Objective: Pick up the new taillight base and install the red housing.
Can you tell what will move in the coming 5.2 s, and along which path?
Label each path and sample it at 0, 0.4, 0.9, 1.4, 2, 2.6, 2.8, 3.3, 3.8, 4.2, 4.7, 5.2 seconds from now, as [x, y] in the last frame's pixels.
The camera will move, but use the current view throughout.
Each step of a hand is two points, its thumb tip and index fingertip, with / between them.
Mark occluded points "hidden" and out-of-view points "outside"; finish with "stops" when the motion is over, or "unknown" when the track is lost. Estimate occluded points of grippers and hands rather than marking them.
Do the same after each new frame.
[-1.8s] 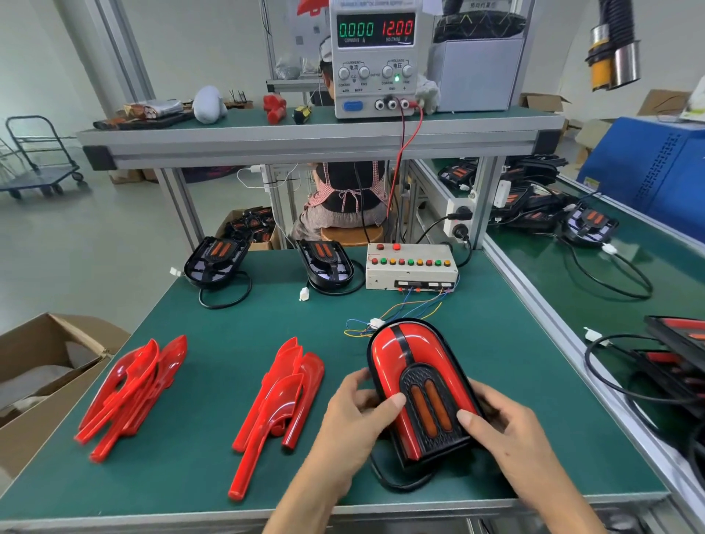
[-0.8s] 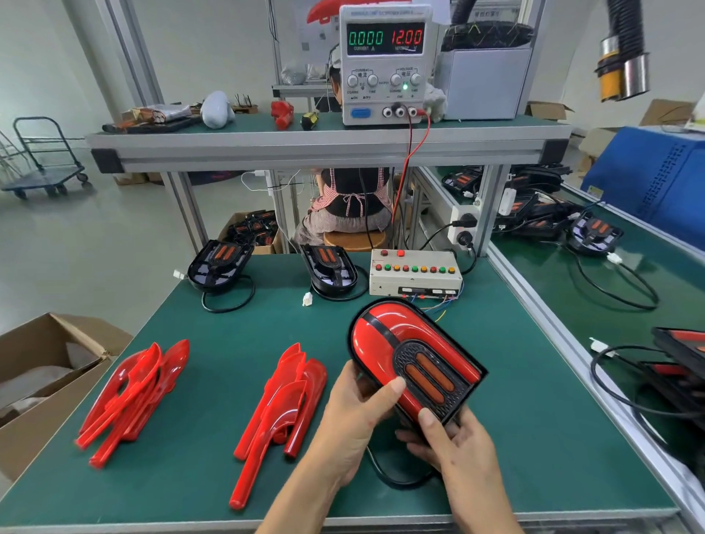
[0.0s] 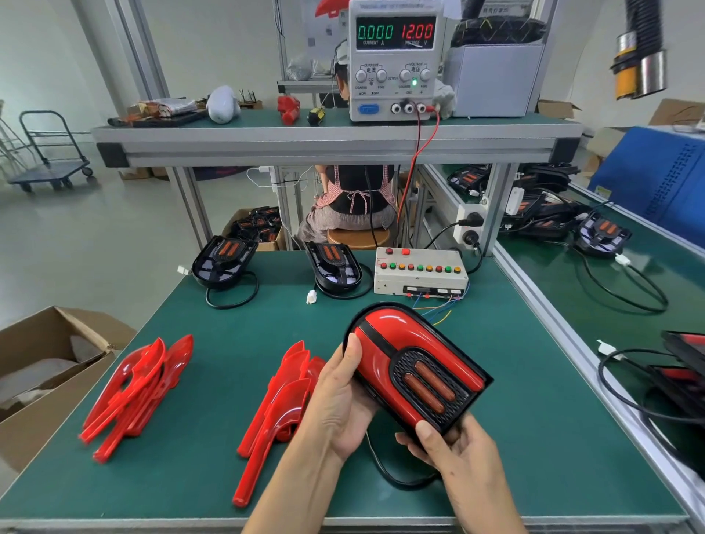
red and black taillight: [416, 367] [420, 364] [420, 365] [420, 364] [417, 365] [411, 369] [406, 377] [468, 433] [507, 388] [502, 385] [499, 389] [480, 390]
left hand: [361, 335]/[382, 331] [376, 344]/[389, 334] [406, 376]/[401, 361] [413, 385]/[401, 364] [386, 360]/[406, 360] [368, 341]/[383, 344] [385, 366]/[379, 355] [452, 401]/[442, 409] [424, 400]/[418, 395] [427, 383]/[417, 388] [444, 353]/[441, 366] [435, 351]/[439, 368]
right hand: [418, 433]/[421, 407] [422, 426]/[425, 400] [424, 422]/[428, 394] [425, 422]/[427, 394] [421, 427]/[424, 397] [413, 425]/[422, 397] [449, 400]/[429, 392] [504, 413]/[491, 411] [542, 388]/[518, 406] [536, 379]/[518, 396] [527, 383]/[520, 398] [452, 352]/[450, 328]

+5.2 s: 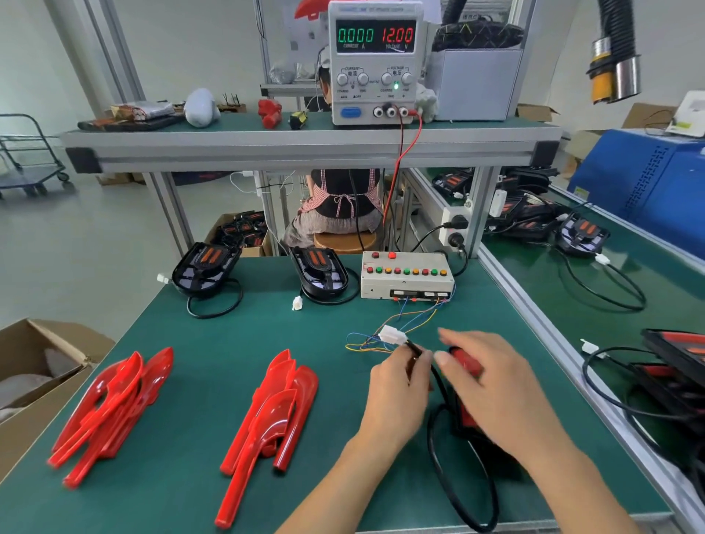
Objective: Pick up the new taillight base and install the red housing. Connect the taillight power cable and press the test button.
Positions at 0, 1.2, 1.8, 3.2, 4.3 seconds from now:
red and black taillight: [468, 396] [477, 407] [477, 407] [477, 407] [460, 346]
white test connector with colored wires: [388, 334] [391, 317] [389, 322] [383, 328] [396, 311]
left hand: [422, 357]/[427, 374] [387, 312]/[390, 321] [384, 309]/[394, 328] [372, 320]/[383, 335] [377, 291]/[383, 285]
right hand: [439, 358]/[437, 333] [402, 319]/[404, 327] [396, 325]/[401, 327] [465, 336]/[471, 335] [498, 362]/[481, 372]

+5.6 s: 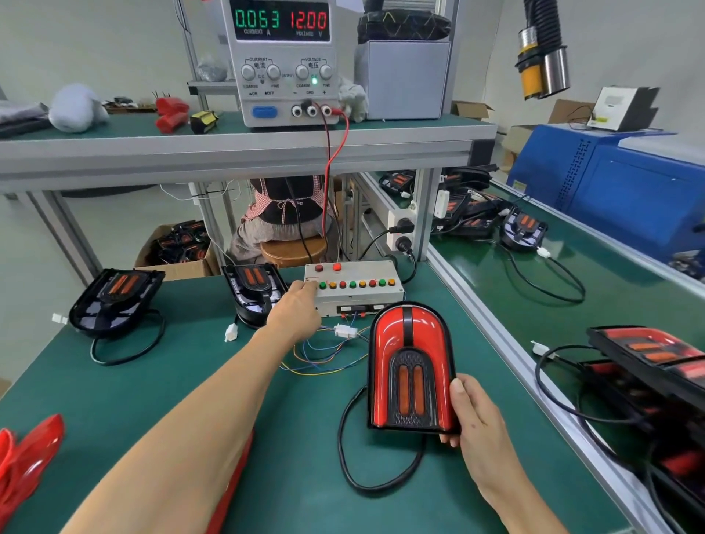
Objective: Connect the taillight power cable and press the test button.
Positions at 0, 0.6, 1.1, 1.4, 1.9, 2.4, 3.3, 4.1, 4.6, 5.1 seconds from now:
red and black taillight: [411, 370] [412, 370] [412, 369] [412, 369] [412, 369] [414, 366] [415, 366] [422, 373] [419, 395] [397, 453]
left hand: [306, 310]/[312, 284] [311, 313]/[326, 277] [314, 312]/[331, 280] [313, 313]/[330, 280] [318, 315]/[330, 279] [364, 303]/[374, 273] [365, 304]/[378, 277] [332, 340]/[342, 326] [336, 339]/[333, 332] [352, 343]/[347, 338]
right hand: [451, 380]/[430, 390] [452, 381]/[431, 389] [451, 382]/[431, 390] [451, 382]/[432, 391] [451, 380]/[431, 391] [453, 379]/[434, 393] [455, 382]/[437, 395] [464, 378]/[450, 368] [459, 398]/[447, 384] [435, 428]/[417, 419]

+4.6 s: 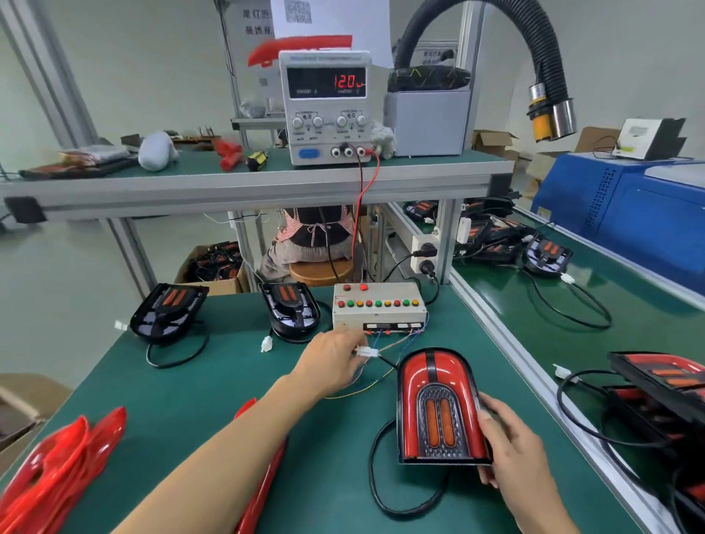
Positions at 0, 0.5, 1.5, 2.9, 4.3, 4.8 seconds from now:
red and black taillight: [441, 407] [419, 460] [422, 461] [423, 460] [459, 482] [453, 471]
white test connector with colored wires: [362, 351] [379, 354] hidden [393, 391] stops
left hand: [363, 353]/[360, 346] [377, 356]/[373, 352] [393, 372]/[386, 366] [384, 448]/[361, 492] unknown
right hand: [479, 412]/[467, 398] [455, 438]/[439, 428] [386, 372]/[404, 380] [470, 455]/[455, 439] [513, 478]/[510, 492] [511, 488]/[493, 451]

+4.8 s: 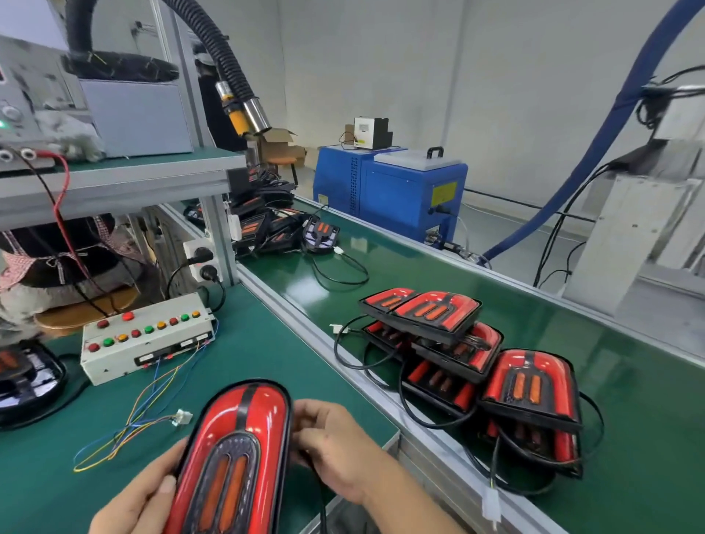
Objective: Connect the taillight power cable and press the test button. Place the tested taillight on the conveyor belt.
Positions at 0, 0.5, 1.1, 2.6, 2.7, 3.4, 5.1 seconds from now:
red and black taillight: [233, 468] [263, 471] [273, 451] [535, 352] [533, 351] [542, 358] hidden
right hand: [291, 450]/[270, 427] [292, 387]/[283, 386] [333, 412]/[297, 465] [573, 355]/[567, 384] [571, 360]/[560, 387] [564, 355]/[591, 337] unknown

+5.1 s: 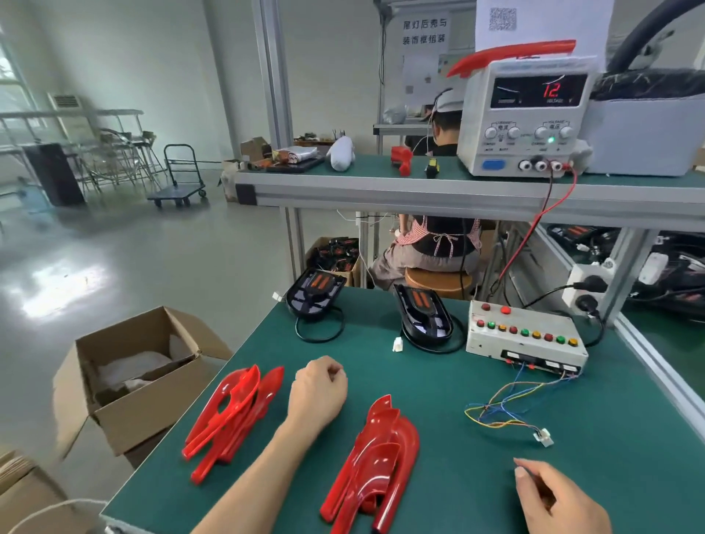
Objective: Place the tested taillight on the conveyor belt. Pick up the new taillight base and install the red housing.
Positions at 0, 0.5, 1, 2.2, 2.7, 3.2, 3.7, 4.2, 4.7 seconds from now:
black taillight base: [315, 292] hidden hidden [549, 446] outside outside outside [543, 505] [529, 513]

